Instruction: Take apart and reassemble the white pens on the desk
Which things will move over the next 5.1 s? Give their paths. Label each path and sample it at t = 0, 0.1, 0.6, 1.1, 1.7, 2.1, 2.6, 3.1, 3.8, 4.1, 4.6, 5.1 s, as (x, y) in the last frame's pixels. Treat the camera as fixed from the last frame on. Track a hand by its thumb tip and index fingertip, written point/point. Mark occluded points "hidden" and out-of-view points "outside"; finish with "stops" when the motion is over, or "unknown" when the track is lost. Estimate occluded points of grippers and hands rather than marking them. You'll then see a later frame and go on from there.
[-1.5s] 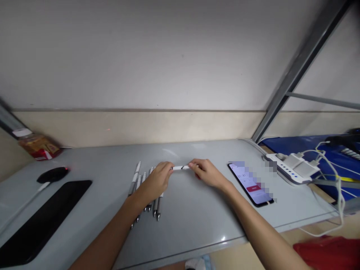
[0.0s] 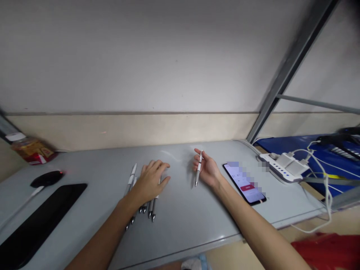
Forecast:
white pen with grey grip: (199, 169) (201, 170) (202, 171) (202, 171) (202, 170) (202, 171) (202, 171) (201, 170) (203, 182) (204, 183) (206, 185) (206, 187)
white pen with grey grip: (130, 181) (130, 181) hidden hidden (124, 202) (127, 201) (128, 200) (127, 199) (127, 200) (128, 200) (127, 203) hidden
white pen with grey grip: (131, 215) (131, 215) (131, 215) (131, 215) (131, 215) (133, 205) (133, 204) (133, 202) (133, 199) (134, 197) (133, 200) hidden
left hand: (168, 177)/(170, 170) (164, 175)/(165, 167) (153, 168)/(148, 168) (151, 166)/(145, 169) (141, 175)/(143, 172) (143, 174)/(141, 173) (144, 179)/(142, 173) (143, 176)/(142, 170) (142, 173)/(142, 171) (141, 172)/(141, 170) (149, 167)/(145, 165) (164, 180)/(161, 183)
right hand: (201, 151)/(198, 151) (201, 151)/(200, 149) (201, 151)/(201, 152) (200, 150)/(199, 152) (200, 150)/(199, 152) (200, 150)/(199, 152) (200, 151)/(198, 153) (199, 152)/(197, 152) (196, 166)/(195, 164) (197, 166)/(196, 161) (200, 169)/(198, 167) (198, 167)/(199, 160)

